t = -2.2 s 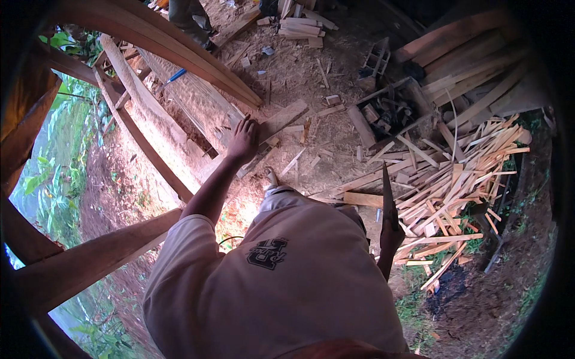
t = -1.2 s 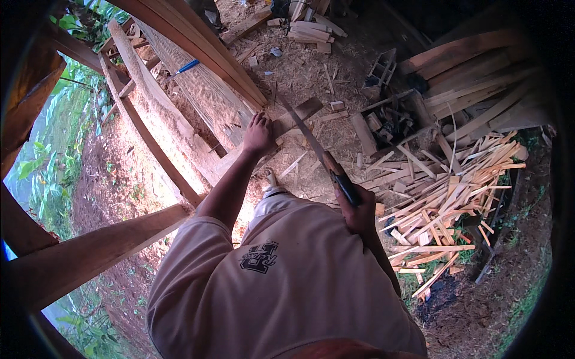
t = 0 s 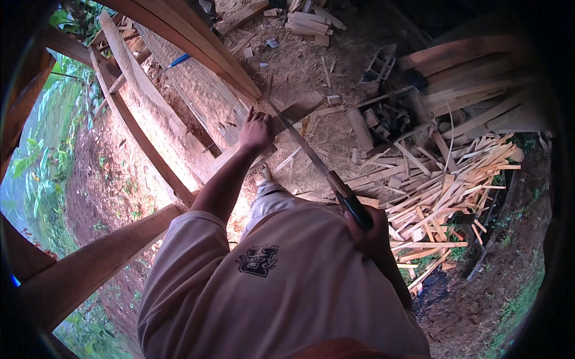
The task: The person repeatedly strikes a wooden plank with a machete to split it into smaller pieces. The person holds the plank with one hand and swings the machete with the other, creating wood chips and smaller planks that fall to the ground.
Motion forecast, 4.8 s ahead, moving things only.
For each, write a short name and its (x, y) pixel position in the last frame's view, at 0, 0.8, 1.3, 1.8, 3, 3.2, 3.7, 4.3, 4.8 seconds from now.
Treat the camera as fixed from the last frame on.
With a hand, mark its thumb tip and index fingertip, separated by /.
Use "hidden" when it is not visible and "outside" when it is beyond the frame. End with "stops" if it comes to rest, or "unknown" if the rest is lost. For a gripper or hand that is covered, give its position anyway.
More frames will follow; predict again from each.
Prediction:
hand saw with dark handle: (326, 172) (301, 141) (315, 159) (318, 161) (333, 164) (336, 155) (305, 140) (326, 166) (298, 132)
right hand: (343, 220)/(351, 212) (317, 176)/(324, 181) (330, 195)/(338, 198) (335, 201)/(345, 207) (359, 211)/(367, 213) (363, 201)/(373, 202) (321, 174)/(330, 176) (347, 209)/(356, 213) (308, 163)/(317, 168)

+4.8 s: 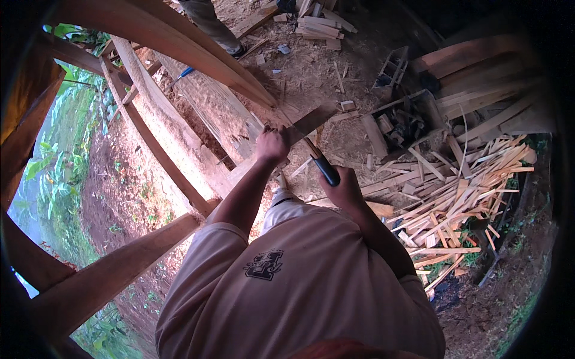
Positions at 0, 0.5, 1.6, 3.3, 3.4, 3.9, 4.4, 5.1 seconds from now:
hand saw with dark handle: (310, 146) (328, 163) (302, 137) (336, 179) (331, 173) (323, 160) (306, 136) (308, 140)
right hand: (320, 177)/(329, 182) (349, 201)/(357, 206) (308, 165)/(318, 171) (348, 221)/(359, 223) (345, 205)/(353, 210) (335, 194)/(343, 198) (317, 163)/(327, 170) (323, 175)/(331, 179)

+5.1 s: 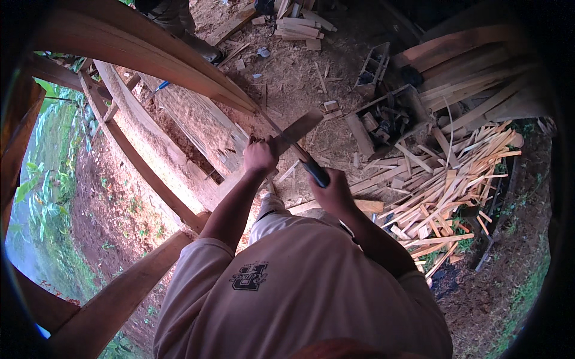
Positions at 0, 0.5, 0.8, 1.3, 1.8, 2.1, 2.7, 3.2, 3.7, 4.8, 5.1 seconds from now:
hand saw with dark handle: (296, 148) (335, 184) (293, 143) (329, 180) (327, 176) (314, 162) (336, 184) (313, 164) (294, 146) (333, 185) (302, 151)
right hand: (314, 183)/(322, 186) (359, 221)/(366, 223) (305, 168)/(315, 175) (343, 204)/(351, 210) (345, 207)/(353, 211) (334, 191)/(345, 198) (360, 217)/(370, 222) (329, 193)/(338, 198) (311, 173)/(320, 177) (356, 225)/(364, 226) (319, 179)/(328, 183)

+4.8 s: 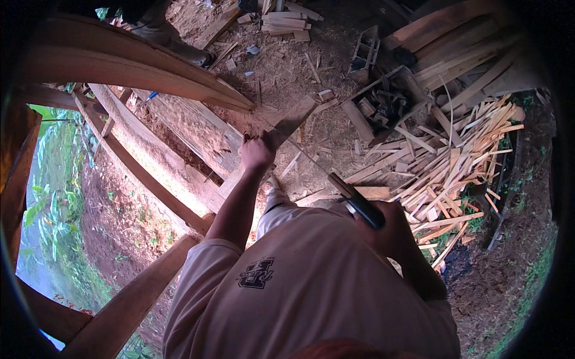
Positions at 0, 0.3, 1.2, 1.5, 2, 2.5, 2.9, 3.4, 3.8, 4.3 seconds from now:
hand saw with dark handle: (329, 177) (296, 144) (289, 136) (330, 173) (296, 142) (293, 143) (324, 174) (280, 130) (335, 184) (308, 153)
right hand: (356, 216)/(364, 216) (316, 171)/(326, 174) (304, 161)/(313, 166) (354, 207)/(364, 209) (308, 168)/(318, 172) (310, 176)/(318, 178) (341, 212)/(346, 209) (298, 163)/(305, 166) (358, 224)/(365, 223) (322, 185)/(330, 186)

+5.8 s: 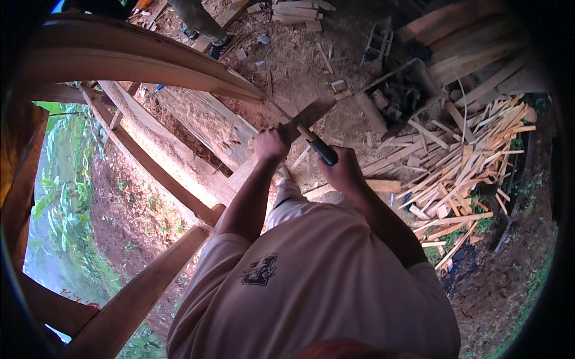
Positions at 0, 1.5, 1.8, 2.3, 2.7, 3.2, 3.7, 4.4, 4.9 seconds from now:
hand saw with dark handle: (304, 132) hidden hidden (368, 255) (357, 247) stops
short flat wooden plank: (287, 134) (265, 128) (264, 126) (278, 119) (271, 122) (261, 122) (247, 128) (253, 128) (256, 127)
left hand: (282, 138)/(278, 133) (272, 125)/(261, 124) (270, 121)/(260, 122) (280, 114)/(269, 114) (281, 111)/(271, 111) (275, 107)/(266, 104) (267, 101)/(262, 104) (254, 121)/(248, 116) (253, 121)/(246, 117)
right hand: (320, 160)/(328, 164) (375, 249)/(376, 250) (345, 264)/(344, 266) (370, 253)/(367, 255) (363, 249)/(360, 251) (359, 248)/(354, 251) (359, 250)/(355, 253) (362, 247)/(357, 250) (359, 245)/(354, 250)

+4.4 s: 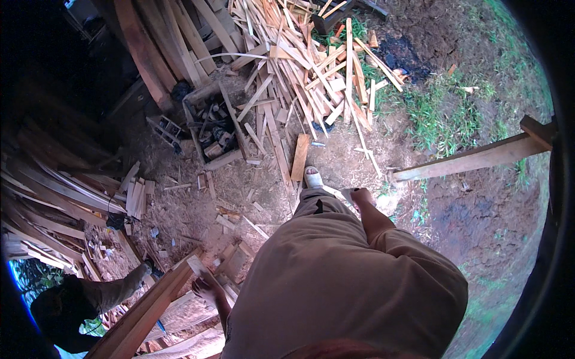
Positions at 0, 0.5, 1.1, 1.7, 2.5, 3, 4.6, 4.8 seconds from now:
hand saw with dark handle: (349, 196) (350, 198) (341, 193) (343, 195) (344, 193) (329, 178) (250, 173) (214, 212)
left hand: (201, 277)/(199, 279) (201, 278)/(199, 281) (199, 281)/(200, 282) (197, 277)/(194, 280) (217, 282)/(201, 284) (215, 276)/(198, 280) (206, 274)/(201, 273) (203, 270)/(199, 269)
right hand: (351, 192)/(354, 197) (349, 195)/(354, 200) (344, 190)/(348, 195) (347, 193)/(351, 197) (345, 189)/(348, 192) (333, 175)/(338, 178) (275, 173)/(275, 170) (245, 204)/(255, 203)

